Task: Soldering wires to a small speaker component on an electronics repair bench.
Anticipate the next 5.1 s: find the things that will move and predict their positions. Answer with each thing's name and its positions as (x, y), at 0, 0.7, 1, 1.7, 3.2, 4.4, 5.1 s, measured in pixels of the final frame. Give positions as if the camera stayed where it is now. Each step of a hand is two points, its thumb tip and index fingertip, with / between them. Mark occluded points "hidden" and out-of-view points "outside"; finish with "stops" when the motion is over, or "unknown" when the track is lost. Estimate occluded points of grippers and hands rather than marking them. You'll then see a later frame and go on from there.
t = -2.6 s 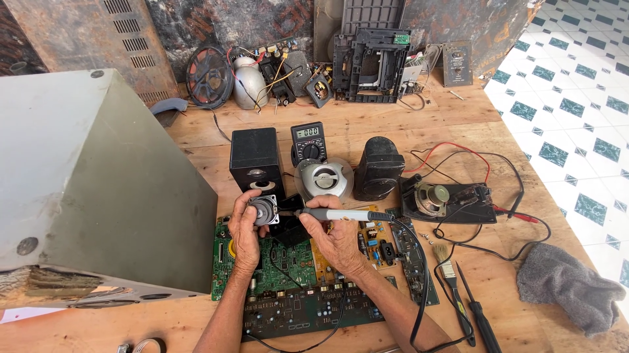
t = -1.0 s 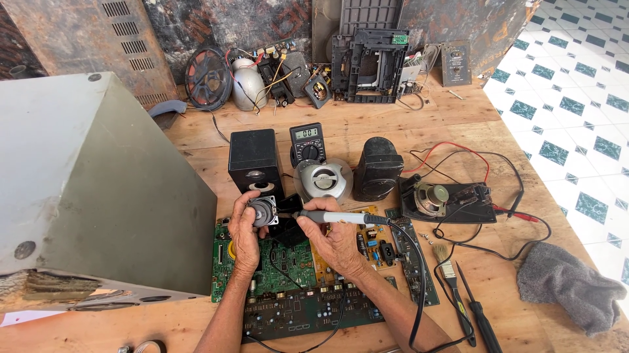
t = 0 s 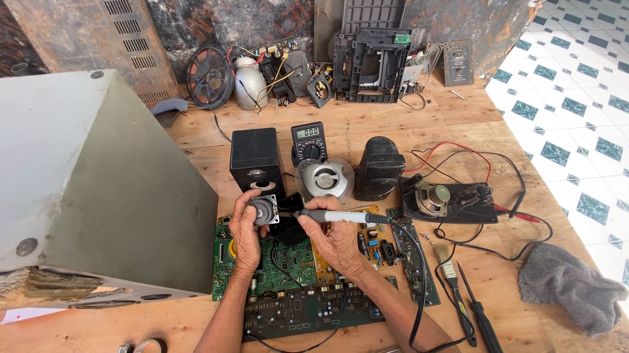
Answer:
grey and white soldering iron: (333, 216) (333, 216) (332, 216) (329, 218) outside (483, 297) (539, 279)
right hand: (301, 214)/(307, 205) (302, 215)/(307, 206) (302, 216)/(307, 206) (297, 220)/(302, 210) outside (427, 298)/(430, 261) (487, 265)/(503, 234)

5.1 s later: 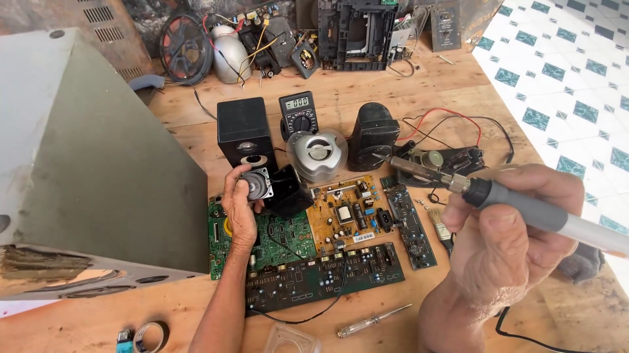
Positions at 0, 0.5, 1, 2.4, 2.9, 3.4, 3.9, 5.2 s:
grey and white soldering iron: (550, 218) (502, 222) (440, 216) (398, 212) (403, 188) (335, 168) (349, 151) (360, 167)
left hand: (242, 183)/(250, 169) (244, 183)/(251, 172) (246, 186)/(254, 173) (242, 186)/(251, 173) (239, 187)/(244, 175) (243, 186)/(249, 173) (246, 187)/(250, 176) (253, 190)/(249, 176)
right hand: (499, 209)/(511, 180) (451, 216)/(462, 186) (380, 216)/(391, 187) (354, 205)/(345, 173) (363, 191)/(369, 163) (308, 175)/(307, 160) (333, 151)/(332, 146) (347, 163)/(347, 163)

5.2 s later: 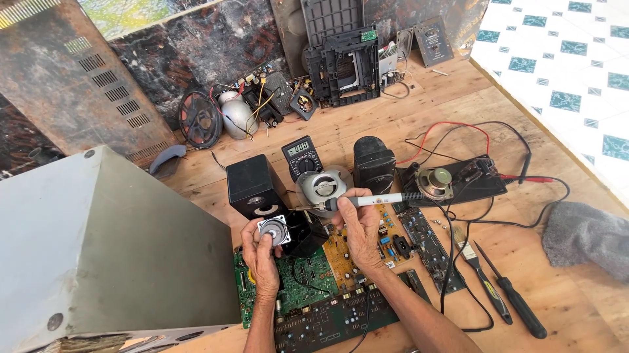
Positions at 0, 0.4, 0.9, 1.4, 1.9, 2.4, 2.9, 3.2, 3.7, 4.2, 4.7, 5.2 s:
grey and white soldering iron: (356, 201) (343, 212) (331, 220) (330, 220) (330, 221) (328, 223) (330, 219) (329, 220) (328, 224) (333, 224) (339, 223) (333, 221)
right hand: (343, 200)/(343, 199) (318, 215)/(322, 207) (308, 223)/(313, 214) (308, 224)/(313, 217) (311, 220)/(317, 215) (306, 224)/(313, 220) (308, 221)/(314, 216) (307, 223)/(314, 216) (308, 230)/(307, 225) (310, 231)/(311, 224) (316, 226)/(315, 216) (311, 226)/(309, 217)

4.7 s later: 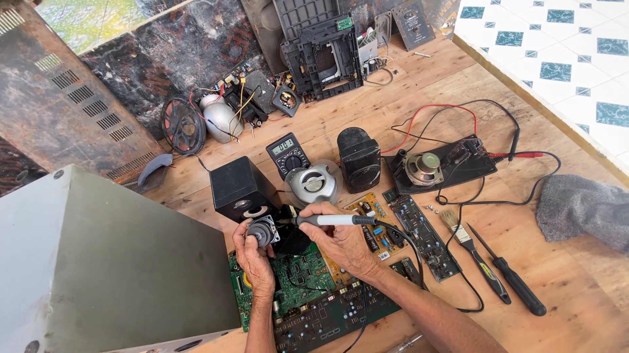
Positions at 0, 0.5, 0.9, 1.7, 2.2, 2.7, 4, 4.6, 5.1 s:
grey and white soldering iron: (326, 220) (320, 218) (318, 206) (311, 207) (309, 208) stops
right hand: (303, 225)/(301, 215) (298, 226)/(295, 217) (295, 212)/(295, 205) (286, 211)/(288, 209) (284, 215)/(287, 212) (284, 214)/(287, 211) (286, 219)/(287, 214) stops

